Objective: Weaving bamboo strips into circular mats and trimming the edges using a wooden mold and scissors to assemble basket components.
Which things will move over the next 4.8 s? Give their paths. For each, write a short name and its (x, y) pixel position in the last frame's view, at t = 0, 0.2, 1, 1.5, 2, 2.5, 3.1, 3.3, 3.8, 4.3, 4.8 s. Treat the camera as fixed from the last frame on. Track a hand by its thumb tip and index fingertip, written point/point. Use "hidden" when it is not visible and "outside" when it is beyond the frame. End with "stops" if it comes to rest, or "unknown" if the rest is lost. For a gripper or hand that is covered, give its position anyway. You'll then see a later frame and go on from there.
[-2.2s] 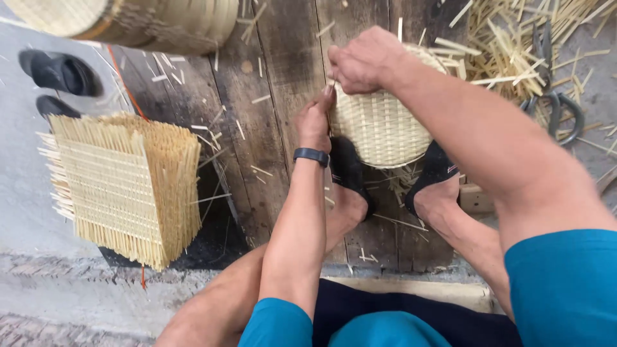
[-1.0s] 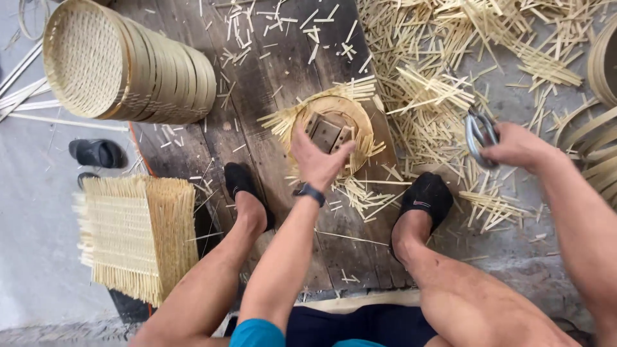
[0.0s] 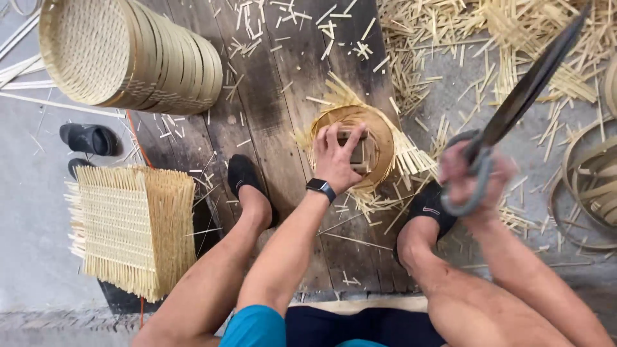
large metal scissors: (492, 130) (400, 159) (431, 131) (427, 124) (432, 120) (438, 129) (450, 125) (430, 132) (421, 122) (426, 138) (425, 129)
round wooden mold with handle: (353, 147) (351, 150) (365, 151) (369, 147) (366, 147) (367, 151) (368, 152) (369, 152) (370, 154) (365, 149) (359, 148)
round woven bamboo tray: (353, 147) (351, 150) (365, 151) (369, 147) (366, 147) (367, 151) (368, 152) (369, 152) (370, 154) (365, 149) (359, 148)
ragged woven bamboo offcut: hidden hidden hidden hidden (372, 103) (390, 114) (418, 115) (424, 120) (441, 92) (430, 100) (426, 97)
left hand: (364, 171)/(363, 122) (362, 171)/(363, 122) (373, 167)/(359, 120) (357, 173)/(377, 127) (384, 161)/(343, 119) (375, 175)/(353, 115) (369, 184)/(367, 120) (365, 184)/(373, 125) (377, 164)/(336, 129) (363, 172)/(357, 118) (376, 171)/(368, 124)
right hand: (441, 152)/(441, 150) (394, 171)/(407, 180) (439, 142)/(464, 132) (435, 136)/(460, 126) (450, 130)/(467, 125) (453, 129)/(469, 124) (452, 146)/(484, 122) (437, 146)/(470, 127) (430, 134)/(457, 117) (435, 140)/(456, 124) (445, 133)/(456, 132)

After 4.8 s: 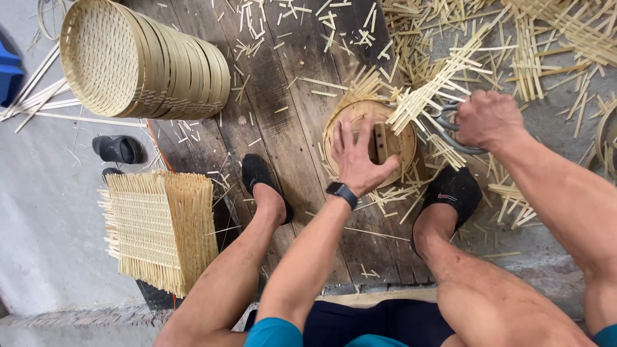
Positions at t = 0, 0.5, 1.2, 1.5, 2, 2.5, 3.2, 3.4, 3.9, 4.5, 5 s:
large metal scissors: (440, 118) (442, 119) (426, 115) (431, 117) (504, 81) (512, 94) stops
round wooden mold with handle: (371, 143) (371, 144) (378, 144) (374, 149) (369, 148) (385, 154) (385, 157) (386, 156) (376, 138) (385, 140) (445, 128)
round woven bamboo tray: (371, 143) (371, 144) (378, 144) (374, 149) (369, 148) (385, 154) (385, 158) (385, 157) (375, 139) (373, 129) (341, 156)
ragged woven bamboo offcut: (439, 85) (439, 83) (442, 78) (457, 77) (469, 66) (455, 68) stops
left hand: (390, 165)/(377, 117) (386, 168)/(388, 122) (381, 175)/(368, 119) (371, 179)/(374, 122) (364, 131)/(353, 108) (384, 111)/(379, 109) (344, 158)/(342, 156) (343, 161)/(341, 158) (361, 174)/(365, 173) (355, 138)/(354, 122) (304, 130)/(305, 135)
right hand: (462, 120)/(475, 118) (464, 123)/(474, 117) (451, 124)/(467, 95) (445, 125)/(474, 109) (495, 102)/(532, 98) (422, 138)/(429, 136) (424, 162)/(427, 163) (428, 162)/(425, 162) (409, 161)/(410, 165) (370, 182)/(412, 119) (455, 169)/(478, 114)

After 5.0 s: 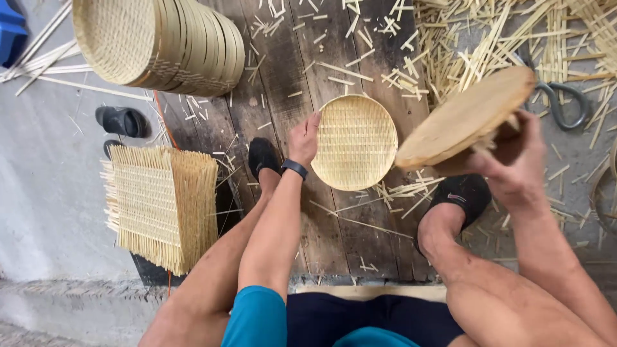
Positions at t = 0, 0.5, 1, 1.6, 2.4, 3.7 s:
round wooden mold with handle: (469, 120) (491, 130) (485, 130) (479, 129) (445, 133) (384, 130)
round woven bamboo tray: (354, 143) (360, 149) (360, 144) (191, 12) (112, 59) (112, 59)
square woven bamboo mat: (144, 205) (144, 205) (144, 205) (144, 205) (144, 205) (198, 146)
left hand: (317, 114)/(316, 121) (334, 116)/(333, 110) (367, 123)/(347, 105) (231, 77)/(237, 56) (309, 108)/(305, 102) (186, 199)/(188, 188)
right hand: (473, 162)/(500, 111) (495, 165)/(531, 123) (492, 166)/(523, 124) (502, 161)/(512, 128) (473, 151)/(465, 119) (461, 124)/(446, 130)

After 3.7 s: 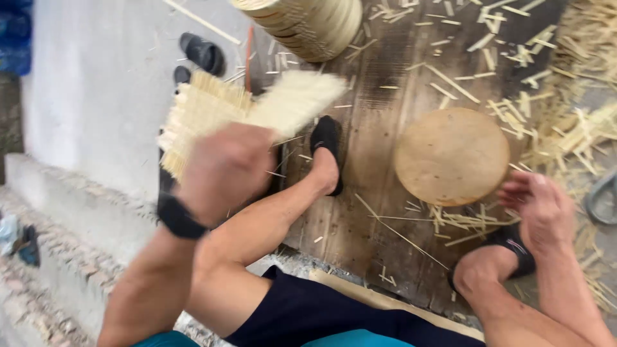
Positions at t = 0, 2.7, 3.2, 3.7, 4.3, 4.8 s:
square woven bamboo mat: (289, 106) (479, 146) stops
bamboo strip hoop: hidden hidden (499, 177) (475, 107) (477, 131) (484, 240)
left hand: (266, 153)/(272, 144) (473, 101)/(492, 88) (427, 88)/(442, 98) (381, 79)/(389, 101) (397, 70)/(416, 80) (456, 93)/(462, 167)

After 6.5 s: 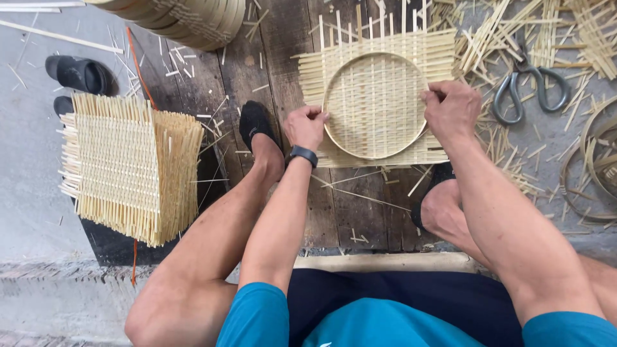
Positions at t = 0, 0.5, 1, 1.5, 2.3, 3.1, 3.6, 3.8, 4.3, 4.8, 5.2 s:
large metal scissors: (524, 71) (524, 71) (524, 71) (524, 71) (524, 71) (524, 71) (524, 71) (524, 71) (524, 71) (524, 71) (536, 65)
square woven bamboo mat: (378, 99) (378, 99) (378, 99) (378, 99) (419, 88) (393, 114) (385, 118) (383, 119) (386, 120) (375, 93) (386, 81)
bamboo strip hoop: (376, 105) (377, 108) (393, 108) (385, 118) (413, 103) (392, 117) (385, 119) (382, 120) (385, 122) (374, 93) (391, 82)
left hand: (326, 115)/(320, 111) (329, 115)/(326, 110) (344, 112)/(338, 108) (337, 117)/(333, 114) (397, 53)/(397, 49) (387, 49)/(384, 52) (380, 57)/(372, 70) (373, 61)/(369, 67) (344, 72)/(344, 86) (347, 51)/(340, 61) (410, 121)/(412, 109)
right hand: (425, 97)/(431, 89) (427, 91)/(433, 88) (448, 90)/(452, 85) (440, 102)/(444, 95) (373, 151)/(374, 126) (402, 54)/(399, 57) (409, 59)/(406, 65) (400, 56)/(401, 69) (367, 63)/(379, 70) outside (510, 98)/(523, 86)

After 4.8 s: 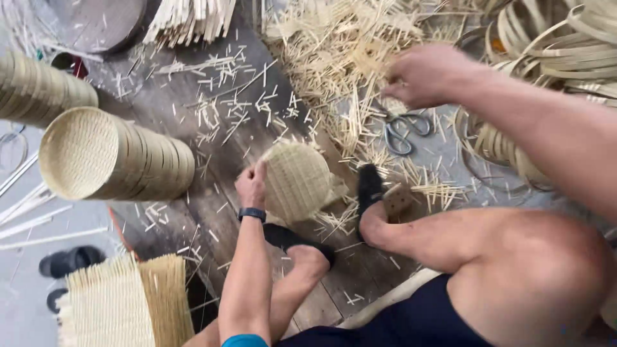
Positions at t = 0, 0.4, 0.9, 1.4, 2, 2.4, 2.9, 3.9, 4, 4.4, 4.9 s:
large metal scissors: (395, 120) (389, 121) (399, 136) (366, 150) (373, 150) (361, 147) (380, 169) (357, 152) (363, 152) stops
round wooden mold with handle: hidden (297, 171) (310, 159) (306, 168) (306, 174) (306, 178) (314, 171) stops
square woven bamboo mat: (297, 181) (294, 169) (310, 153) (304, 163) (306, 170) (305, 172) (315, 167) (321, 167) (320, 167) (318, 160) (319, 166)
bamboo strip hoop: (297, 181) (297, 171) (310, 159) (306, 168) (306, 174) (306, 178) (314, 171) stops
left hand: (263, 164)/(263, 171) (325, 190)/(320, 181) (324, 168)/(283, 145) (322, 171)/(277, 156) (321, 177)/(290, 155) (318, 171)/(278, 165) (334, 174)/(293, 156) (335, 187)/(308, 152) (332, 191)/(312, 153) (342, 185)/(300, 148) (329, 196)/(305, 153)
right hand: (382, 97)/(399, 93) (390, 144)/(395, 134) (408, 154)/(416, 141) (353, 147)/(359, 152) (357, 158)/(364, 155) (354, 165)/(370, 165) (385, 184)/(399, 168) (364, 157)/(379, 143) (374, 156)/(386, 150) (376, 154)/(381, 147) (374, 153)/(387, 149)

